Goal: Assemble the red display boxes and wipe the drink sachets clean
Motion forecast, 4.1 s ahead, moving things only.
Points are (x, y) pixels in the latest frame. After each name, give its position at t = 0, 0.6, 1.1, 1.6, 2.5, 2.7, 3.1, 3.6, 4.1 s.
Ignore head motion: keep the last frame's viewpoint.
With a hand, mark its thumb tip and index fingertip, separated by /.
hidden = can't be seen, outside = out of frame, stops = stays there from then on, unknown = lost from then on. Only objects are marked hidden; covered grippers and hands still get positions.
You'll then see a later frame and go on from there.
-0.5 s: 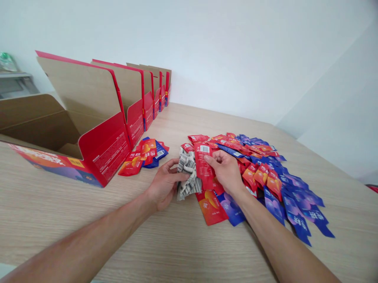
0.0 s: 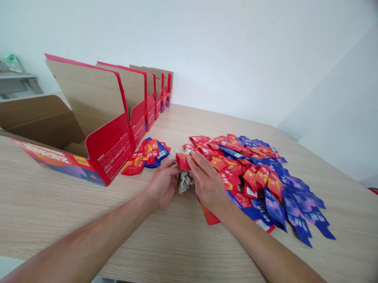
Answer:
striped grey and white cloth: (185, 180) (184, 160) (187, 177) (185, 182) (187, 171) (187, 169) (182, 167) (184, 173) (179, 166)
red drink sachet: (184, 162) (178, 174) (162, 146) (142, 150) stops
red drink sachet: hidden hidden hidden hidden (210, 143) (214, 141) (186, 167) (198, 164) (187, 163)
right hand: (194, 172)/(184, 158) (192, 181)/(178, 170) (165, 135)/(164, 138) (154, 140)/(156, 142) (214, 146)/(210, 143) (214, 146)/(208, 138) (191, 176)/(181, 162) (204, 152)/(201, 154) (185, 169)/(182, 164)

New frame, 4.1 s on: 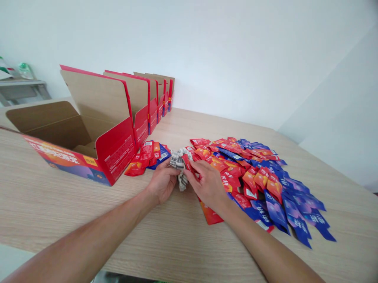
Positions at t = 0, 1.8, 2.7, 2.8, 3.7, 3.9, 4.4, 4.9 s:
striped grey and white cloth: (180, 167) (187, 171) (179, 172) (182, 173) (180, 177) (189, 182) (184, 183) (187, 172)
red drink sachet: (188, 164) (142, 154) (142, 154) (142, 154) (142, 154) (142, 154) hidden hidden
blue drink sachet: (231, 155) (226, 150) (191, 169) (195, 165) (189, 172) (181, 151) (143, 152) (139, 156)
left hand: (183, 171)/(182, 159) (189, 172)/(186, 163) (178, 166)/(180, 157) (181, 167)/(184, 158) (181, 167)/(182, 161) (185, 172)/(188, 163) stops
right hand: (185, 170)/(183, 165) (228, 146)/(226, 145) (197, 164)/(191, 161) (200, 159)/(198, 154) (189, 164)/(192, 176) (183, 143)/(185, 153) (146, 147)/(151, 145) (197, 143)/(195, 142)

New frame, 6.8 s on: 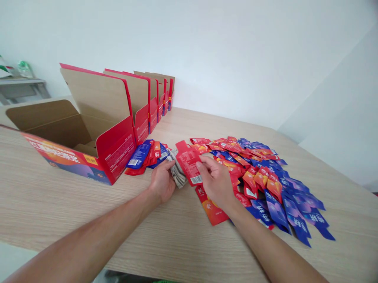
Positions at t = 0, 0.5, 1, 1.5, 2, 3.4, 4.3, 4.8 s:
striped grey and white cloth: (178, 173) (176, 171) (189, 174) (186, 176) (190, 173) (180, 171) (178, 169) (184, 169)
red drink sachet: (191, 164) (182, 164) (190, 144) (167, 139) (161, 138) stops
red drink sachet: hidden hidden hidden hidden (193, 142) (191, 162) (189, 164) (190, 147)
left hand: (177, 161)/(178, 157) (176, 163)/(177, 158) (185, 167)/(189, 161) (185, 168)/(189, 163) (187, 168)/(191, 162) (175, 164)/(176, 161) (176, 162)/(177, 159) (177, 164)/(180, 158)
right hand: (195, 163)/(191, 162) (180, 174)/(181, 166) (191, 140)/(191, 141) (163, 134)/(164, 135) (188, 141)/(197, 135) (198, 167)/(189, 159) (187, 173)/(185, 174) (200, 144)/(199, 153)

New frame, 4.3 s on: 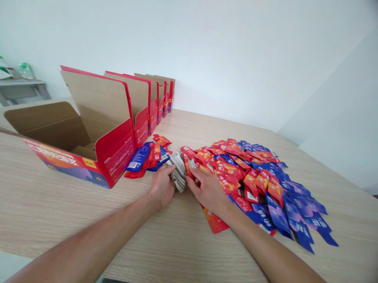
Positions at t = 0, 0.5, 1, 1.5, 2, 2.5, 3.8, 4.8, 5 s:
striped grey and white cloth: (178, 172) (185, 172) (184, 180) (188, 175) (188, 174) (181, 175) (178, 175) (173, 168) (181, 171)
red drink sachet: (190, 167) (191, 150) (156, 139) (165, 141) stops
red drink sachet: (188, 152) (186, 151) (185, 150) (184, 150) (203, 138) (184, 160) (183, 160) (185, 165) (195, 159)
left hand: (176, 165)/(178, 162) (178, 167)/(181, 161) (182, 169)/(184, 162) (184, 168)/(187, 161) (182, 168)/(186, 162) (181, 168)/(183, 163) (180, 165)/(180, 161) (177, 163)/(175, 159) (178, 164)/(178, 161)
right hand: (187, 177)/(186, 177) (201, 147)/(200, 156) (160, 141)/(160, 142) (180, 153)/(187, 150) (207, 135)/(206, 134) (187, 165)/(184, 158) (181, 172)/(184, 166) (182, 179)/(182, 181) (197, 156)/(194, 162)

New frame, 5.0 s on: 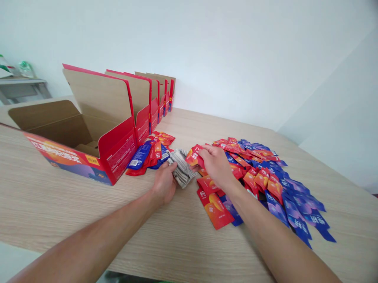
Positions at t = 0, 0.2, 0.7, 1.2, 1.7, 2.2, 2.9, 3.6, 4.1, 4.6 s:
striped grey and white cloth: (182, 168) (186, 170) (187, 172) (189, 171) (188, 171) (176, 165) (181, 174) (189, 175) (188, 178) (192, 173)
red drink sachet: (196, 156) (181, 139) (168, 140) (160, 141) (160, 141) (160, 141) (160, 141) (160, 141) hidden hidden
red drink sachet: hidden hidden hidden (229, 141) (211, 139) (178, 165) (185, 163) (187, 142) (156, 139) (156, 138)
left hand: (179, 162)/(179, 158) (180, 164)/(181, 157) (184, 166)/(186, 160) (184, 165)/(188, 159) (181, 164)/(185, 159) (175, 161)/(177, 157) (181, 163)/(183, 158) (184, 167)/(188, 160) (187, 168)/(189, 163) (186, 167)/(191, 161)
right hand: (197, 153)/(194, 159) (184, 137)/(182, 137) unknown

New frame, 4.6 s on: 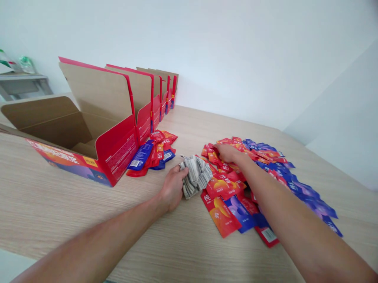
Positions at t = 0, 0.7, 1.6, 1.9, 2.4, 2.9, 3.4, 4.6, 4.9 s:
striped grey and white cloth: (196, 175) (182, 173) (189, 179) (187, 178) (181, 176) (181, 176) (191, 175) stops
red drink sachet: (216, 150) (192, 167) (210, 164) (196, 176) (190, 181) (192, 179) (203, 140) (182, 142) (182, 142)
red drink sachet: hidden hidden hidden hidden hidden hidden hidden (210, 150) (216, 143)
left hand: (190, 168)/(195, 162) (184, 164)/(186, 160) (186, 166)/(190, 159) (188, 170)/(193, 164) (184, 168)/(187, 160) (183, 167)/(185, 161) (184, 167)/(188, 160) stops
right hand: (209, 144)/(209, 139) (186, 185)/(187, 161) (215, 163)/(216, 151) (202, 168)/(204, 157) (194, 198)/(184, 167) (196, 192)/(182, 172) (206, 136)/(204, 137) (207, 157)/(210, 150) (210, 148)/(211, 136)

